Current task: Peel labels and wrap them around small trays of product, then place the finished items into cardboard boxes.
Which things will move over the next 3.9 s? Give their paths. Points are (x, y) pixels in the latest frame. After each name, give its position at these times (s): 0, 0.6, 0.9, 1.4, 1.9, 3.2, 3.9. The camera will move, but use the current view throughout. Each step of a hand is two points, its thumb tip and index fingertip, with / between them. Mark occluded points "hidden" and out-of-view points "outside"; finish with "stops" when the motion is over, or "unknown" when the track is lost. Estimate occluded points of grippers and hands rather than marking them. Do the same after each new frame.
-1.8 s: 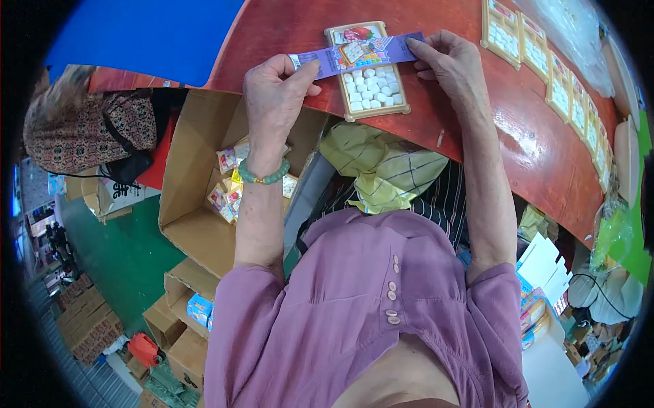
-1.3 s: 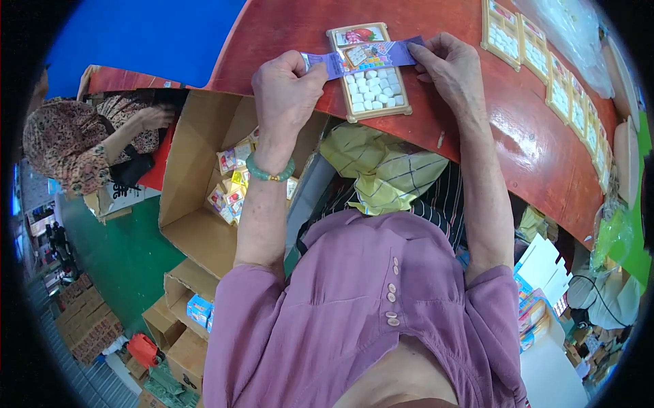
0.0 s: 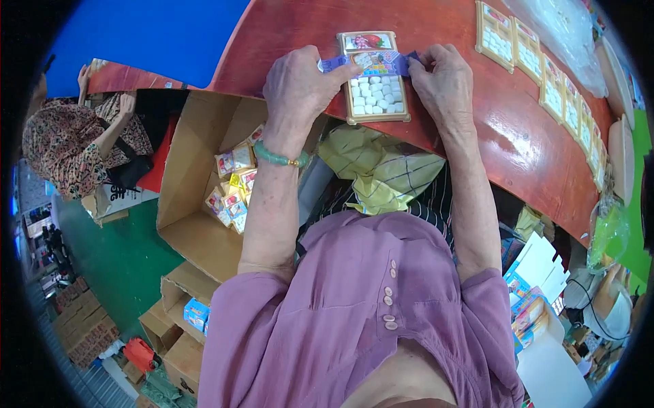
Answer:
purple label strip: (372, 63) (379, 95) (377, 107) (377, 114) (389, 137) (425, 148) (435, 166)
yellow candy tray with strawberry picture: (374, 78) (378, 109) (375, 119) (377, 127) (389, 145) (428, 149) (441, 161)
left hand: (359, 74)/(317, 78) (358, 102)/(316, 98) (356, 110)/(318, 106) (357, 115)/(329, 114) (365, 133)/(351, 116) (402, 147)/(385, 130) (416, 162)/(394, 141)
right hand: (415, 59)/(426, 61) (425, 100)/(435, 104) (424, 115)/(435, 121) (425, 126)/(433, 130) (427, 151)/(430, 153) (458, 187)/(492, 174) (457, 185)/(461, 160)

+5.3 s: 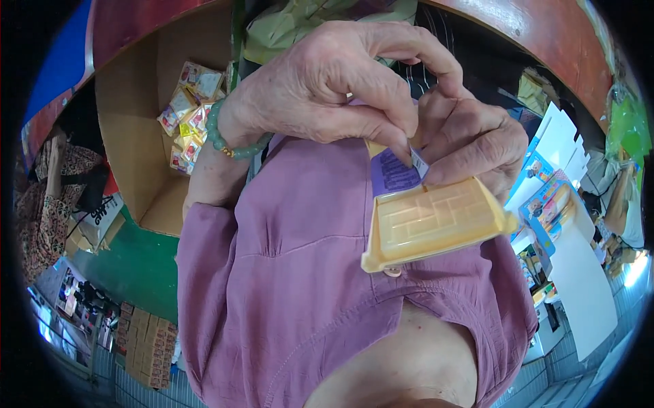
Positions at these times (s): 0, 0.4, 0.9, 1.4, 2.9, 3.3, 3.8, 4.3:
purple label strip: (396, 171) (396, 172) (406, 160) (388, 166) (338, 72) (185, 124) hidden hidden
yellow candy tray with strawberry picture: (429, 199) (421, 199) (418, 179) (399, 180) (337, 71) (186, 125) hidden hidden
yellow label backing sheet: (322, 18) (322, 18) (322, 18) (322, 18) (322, 18) (322, 18) (327, 49) (341, 59)
pink label strip: hidden hidden hidden hidden hidden hidden (371, 8) (364, 22)
left hand: (389, 153)/(405, 134) (399, 166)/(403, 145) (411, 157)/(412, 127) (407, 169)/(453, 122) (330, 89)/(329, 75) (179, 140)/(182, 132) (165, 138)/(142, 140) (330, 13)/(305, 2)
right hand: (471, 196)/(433, 175) (458, 196)/(428, 181) (428, 188)/(440, 166) (416, 192)/(410, 165) (351, 84)/(336, 64) (358, 103)/(355, 75) (349, 73)/(355, 52) (348, 110)/(351, 83)

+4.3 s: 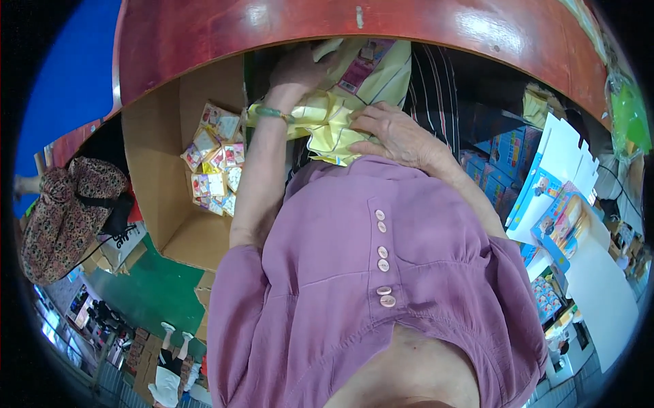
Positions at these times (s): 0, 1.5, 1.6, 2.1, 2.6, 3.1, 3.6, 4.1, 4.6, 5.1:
left hand: (335, 57)/(312, 47) (347, 113)/(354, 100) (351, 115)/(356, 103) (356, 106)/(359, 106) (358, 104)/(360, 105) (352, 110)/(356, 109) (350, 99)/(355, 100) (351, 103)/(353, 99) (356, 107)/(354, 101) (361, 107)/(357, 101)
right hand: (355, 149)/(357, 124) (369, 115)/(367, 96) (368, 117)/(366, 99) (369, 112)/(365, 100) (374, 106)/(369, 100) (372, 103)/(369, 102) (369, 109)/(368, 105) (367, 106)/(363, 97) (368, 106)/(365, 97) (375, 99)/(371, 96)

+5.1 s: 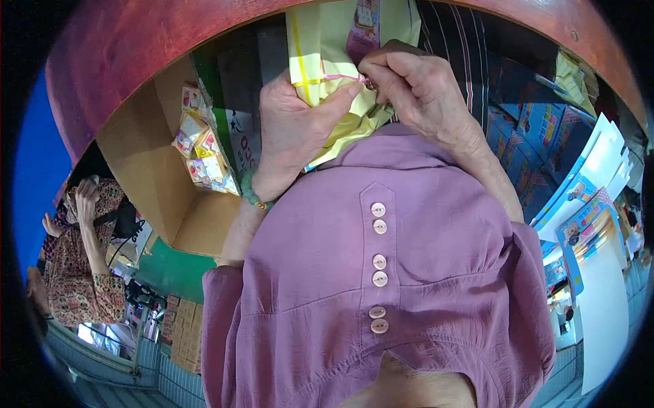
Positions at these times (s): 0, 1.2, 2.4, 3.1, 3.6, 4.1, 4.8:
yellow label backing sheet: (337, 71) (334, 76) (327, 76) (326, 58) (326, 58) (310, 57) (516, 319)
pink label strip: (365, 22) (363, 27) (475, 64) (467, 96) (328, 82) (198, 71) hidden
left hand: (354, 87)/(348, 78) (352, 87)/(350, 80) (284, 45)/(265, 20) (330, 158)/(315, 121) (261, 142)/(256, 118) (140, 144)/(142, 131) unknown
right hand: (372, 73)/(367, 68) (371, 73)/(362, 76) (504, 108)/(508, 112) (457, 178)/(469, 176) (336, 163)/(331, 110) (349, 76)/(378, 15) (484, 330)/(511, 331)

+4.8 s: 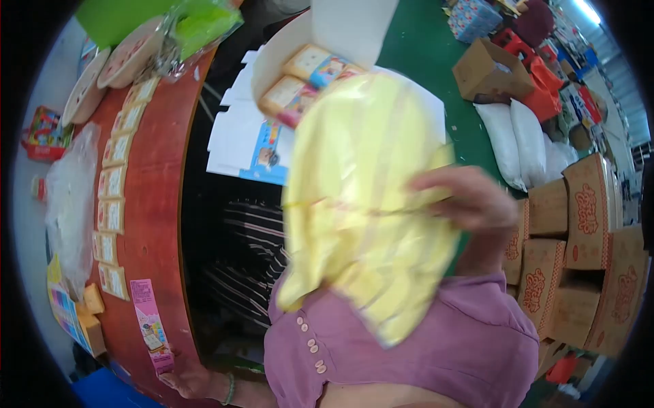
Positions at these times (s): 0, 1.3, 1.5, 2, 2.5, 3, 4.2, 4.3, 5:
pink label strip: (151, 326) (169, 242) (193, 231) (199, 283) (200, 269) (202, 261) (149, 303) (133, 308) (123, 317)
yellow candy tray with strawberry picture: (113, 280) (113, 280) (113, 280) (113, 280) (113, 280) (113, 280) (113, 280) (113, 280) (126, 274)
left hand: (165, 376)/(154, 354) (156, 280)/(156, 276) (169, 274)/(170, 268) (188, 323)/(190, 314) (183, 302)/(186, 302) (191, 264)/(192, 264) (148, 339)/(151, 334) (139, 342)/(139, 337) (132, 349)/(132, 341)
right hand: (432, 214)/(410, 184) (431, 24)/(424, 31) (364, 159)/(345, 127) (245, 301)/(209, 266) (225, 301)/(212, 286) (212, 270)/(199, 248) (143, 258)/(151, 255) (124, 268)/(128, 262) (108, 288)/(109, 281)

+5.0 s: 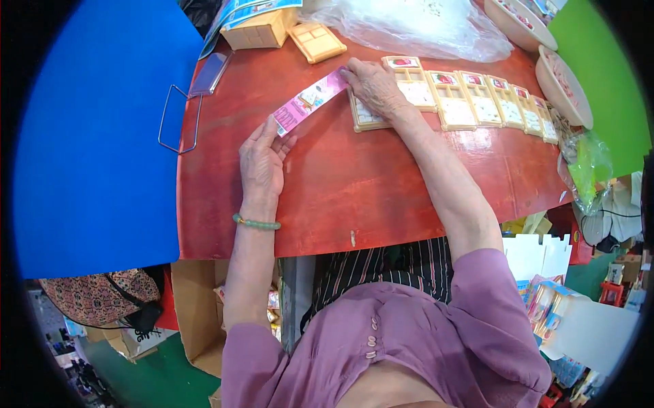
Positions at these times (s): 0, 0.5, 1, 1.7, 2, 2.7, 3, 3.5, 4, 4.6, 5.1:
pink label strip: (311, 100) (278, 145) (341, 139) (346, 137) (347, 139) (345, 139) (345, 139) (343, 136) (322, 138) (354, 119) (353, 136)
yellow candy tray with strawberry picture: (368, 105) (347, 159) stops
left hand: (269, 118)/(280, 116) (231, 161)/(238, 154) (302, 148)/(299, 147) (312, 140)/(309, 142) (313, 139)/(310, 141) (313, 139)/(308, 139) (312, 138)/(308, 140) (309, 137)/(300, 140) (307, 131)/(287, 133) (295, 130)/(277, 131) (313, 135)/(294, 137)
right hand: (343, 73)/(350, 73) (323, 118)/(329, 117) (382, 125)/(389, 135) (385, 126)/(393, 140) (385, 128)/(393, 141) (381, 129)/(392, 142) (380, 129)/(392, 141) (379, 128)/(394, 136) (352, 123)/(359, 118) (287, 151)/(301, 125) (308, 176)/(325, 145)

